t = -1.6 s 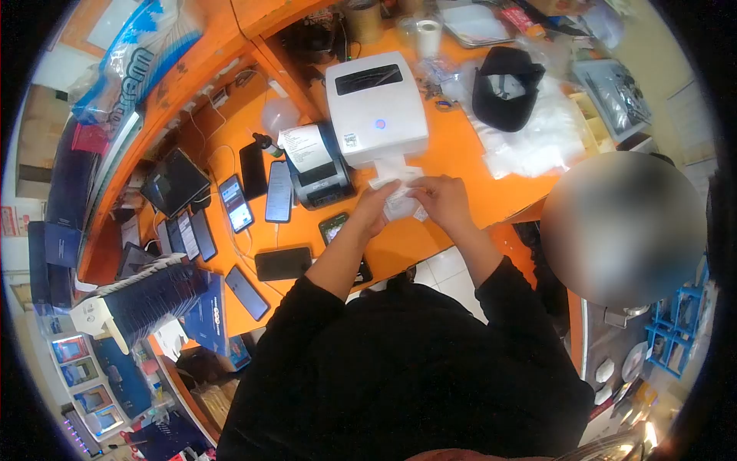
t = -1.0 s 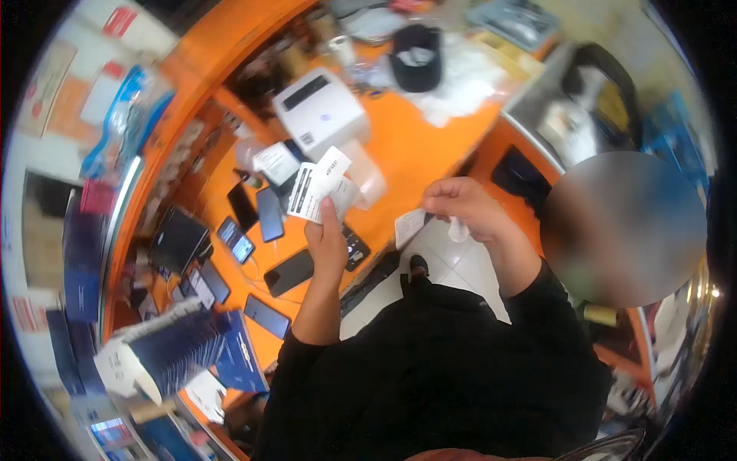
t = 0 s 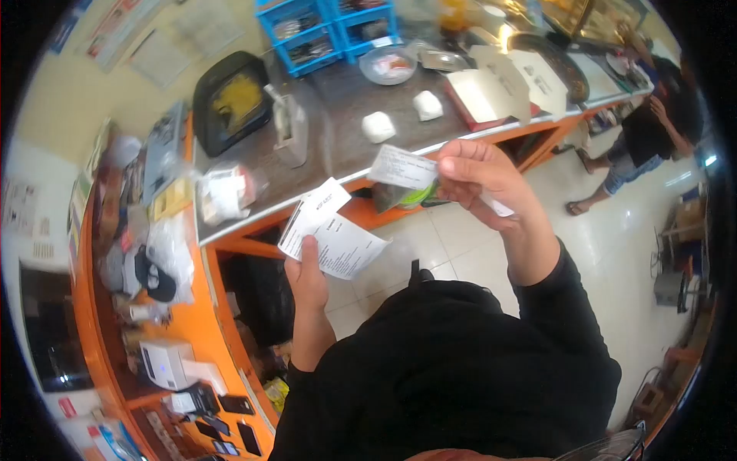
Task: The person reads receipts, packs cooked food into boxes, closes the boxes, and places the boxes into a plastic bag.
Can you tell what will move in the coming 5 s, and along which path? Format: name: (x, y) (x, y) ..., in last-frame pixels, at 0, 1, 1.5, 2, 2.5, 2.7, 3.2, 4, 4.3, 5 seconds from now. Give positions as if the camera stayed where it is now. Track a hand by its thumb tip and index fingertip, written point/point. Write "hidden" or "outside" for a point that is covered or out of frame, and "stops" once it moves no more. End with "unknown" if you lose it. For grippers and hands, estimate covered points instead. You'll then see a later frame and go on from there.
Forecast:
bunch of printed receipts: (329, 232) (382, 54) (425, 40) (430, 40) (424, 41) (416, 43) (414, 38) (402, 50) (406, 49) (414, 48)
cardboard takeaway box: (536, 83) (536, 83) (536, 83) (536, 83) (536, 83) (536, 83) (536, 83) (526, 86) (523, 82) (520, 72)
small white printed label: (403, 168) (472, 27) (515, 20) (522, 45) hidden hidden hidden hidden hidden hidden
small white printed label: (497, 205) (528, 42) (551, 32) (553, 60) hidden hidden hidden hidden (528, 46) (517, 39)
left hand: (304, 238)/(307, 221) (364, 47)/(370, 47) (412, 31)/(410, 33) (419, 33)/(417, 36) (413, 35)/(411, 39) (404, 34)/(400, 39) (403, 30)/(400, 35) (389, 45)/(386, 46) (394, 44)/(391, 46) (405, 43)/(402, 45)
right hand: (446, 161)/(436, 159) (497, 23)/(492, 29) (529, 17)/(527, 19) (536, 53)/(533, 47) (512, 56)/(514, 52) (507, 59)/(507, 52) (513, 53)/(509, 36) (545, 52)/(537, 48) (537, 50)/(529, 43) (527, 47)/(521, 40)

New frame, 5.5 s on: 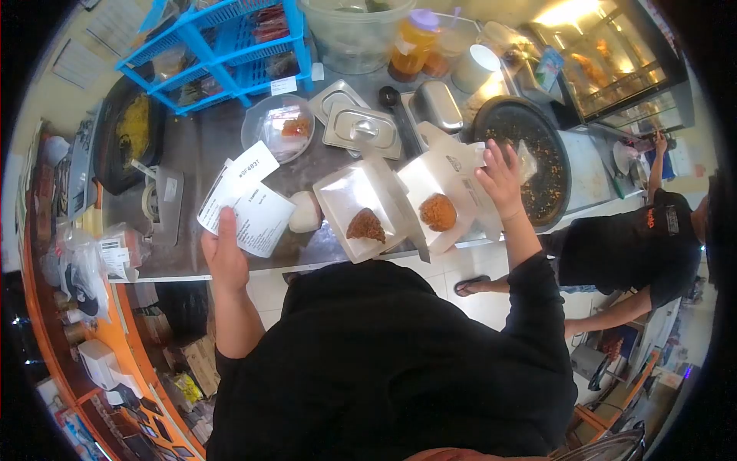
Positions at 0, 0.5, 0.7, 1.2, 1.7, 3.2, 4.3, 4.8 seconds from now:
bunch of printed receipts: (245, 202) (228, 202) (215, 207) (164, 241) (152, 238) (227, 230) (190, 241) (192, 246)
cardboard takeaway box: (449, 194) (456, 172) stops
white wrapped rice ball: (304, 212) (304, 212) (304, 212) (285, 217) hidden hidden hidden hidden
white wrapped rice ball: hidden hidden hidden (227, 231) (220, 231) (277, 213) hidden hidden
left hand: (222, 210)/(231, 192) (201, 212)/(207, 196) (179, 220)/(186, 201) (128, 252)/(130, 234) (116, 249)/(123, 235) (194, 255)/(181, 235) (172, 255)/(152, 238) (108, 189)/(109, 201)
right hand: (479, 172)/(475, 170) (514, 150)/(533, 135) (339, 212)/(320, 190) (281, 236)/(282, 197) (240, 239)/(227, 209) (242, 268)/(238, 248) (182, 223)/(186, 218) (142, 154)/(146, 150)

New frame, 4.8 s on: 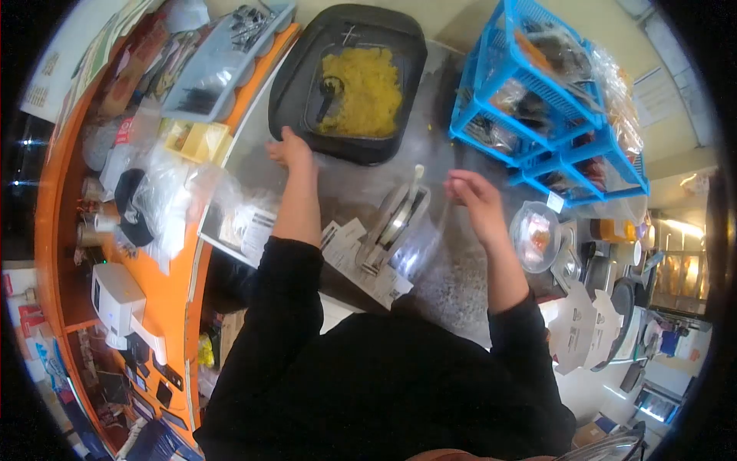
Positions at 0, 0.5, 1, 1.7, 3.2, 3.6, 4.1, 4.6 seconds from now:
black mesh food cover: (348, 84) (352, 80) (352, 70) (327, 40) (335, 47) stops
left hand: (283, 131)/(269, 143) (267, 109)/(271, 122) (268, 102)/(282, 109) (222, 59)/(249, 44) (222, 59)/(248, 39) (223, 56)/(251, 35) stops
right hand: (456, 183)/(452, 175) (408, 137)/(401, 141) (397, 133)/(400, 138) unknown

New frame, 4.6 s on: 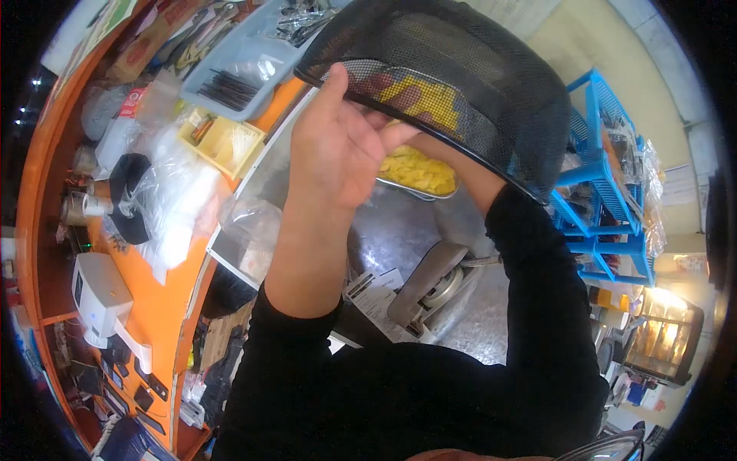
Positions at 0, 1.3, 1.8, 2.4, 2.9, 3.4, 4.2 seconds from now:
black mesh food cover: (440, 90) (455, 88) (453, 89) (475, 110) (472, 109) (466, 106) (464, 110)
black serving scoop: hidden hidden hidden (543, 282) (542, 385) (533, 381) (439, 161)
left hand: (339, 67)/(379, 55) (359, 70)/(399, 60) (354, 73)/(393, 64) (345, 91)/(370, 74) (336, 94)/(353, 85) (327, 91)/(346, 79) (331, 115)/(361, 104)
right hand: (397, 116)/(403, 107) (373, 120)/(385, 109) (375, 121)/(387, 111) (571, 295)/(552, 310) (553, 389)/(544, 395) (530, 400)/(540, 397) (500, 239)/(488, 220)

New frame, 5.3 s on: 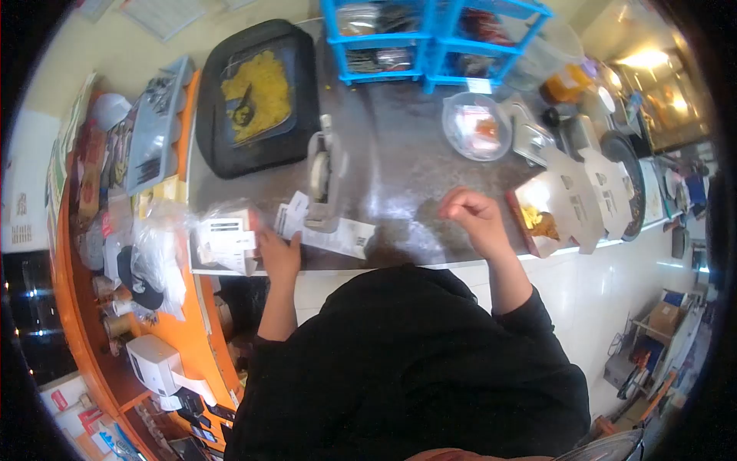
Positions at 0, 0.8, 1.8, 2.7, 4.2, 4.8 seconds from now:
bunch of printed receipts: (322, 230) (313, 225) (312, 242) (532, 149) (514, 181) (410, 236)
dark red sauce packet: hidden hidden (524, 107) (563, 216) stops
clear packet of green seasoning: hidden hidden hidden hidden (545, 32) (556, 213)
left hand: (297, 236)/(267, 227) (295, 231)/(273, 222) (290, 248)/(281, 250) (514, 175)/(519, 133) (510, 222)/(468, 150) (410, 274)/(330, 231)
right hand: (447, 211)/(448, 216) (547, 197)/(542, 200) (545, 108)/(545, 107) (624, 173)/(621, 167) (550, 21)/(549, 14) (532, 144)/(530, 138)

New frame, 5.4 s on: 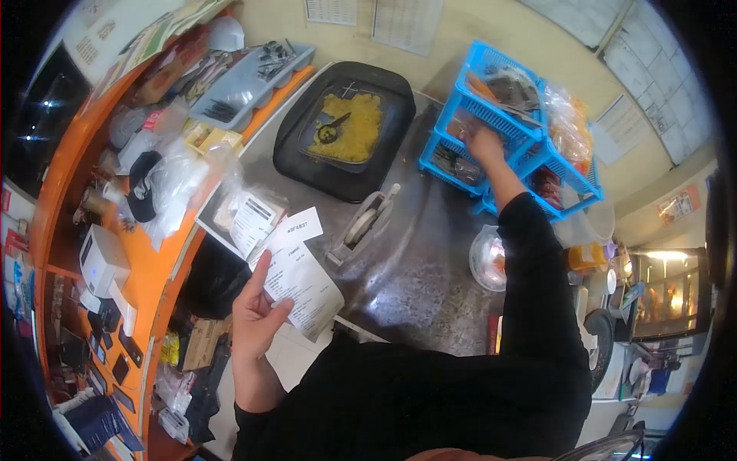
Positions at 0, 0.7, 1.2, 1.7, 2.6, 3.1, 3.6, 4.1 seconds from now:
bunch of printed receipts: (296, 274) (293, 269) (319, 279) (317, 280) (348, 287) (339, 283) stops
cardboard takeaway box: (496, 335) (496, 335) (496, 335) (496, 335) (516, 344) (482, 331) (458, 329) (433, 323)
orange sauce packet: (463, 127) (488, 149) (585, 325) (592, 362) (561, 358) hidden hidden hidden
left hand: (289, 305)/(270, 255) (286, 292)/(261, 252) (312, 288)/(293, 262) (323, 277)/(311, 258) (350, 286)/(316, 272) (448, 368)/(465, 340) (409, 337)/(416, 336) (411, 327)/(406, 310)
right hand: (463, 135)/(468, 124) (512, 150)/(508, 145) (609, 322)/(607, 316) (603, 363)/(602, 359) (526, 375)/(525, 368) (462, 359)/(457, 356) (500, 363)/(505, 357) (460, 342)/(471, 331)

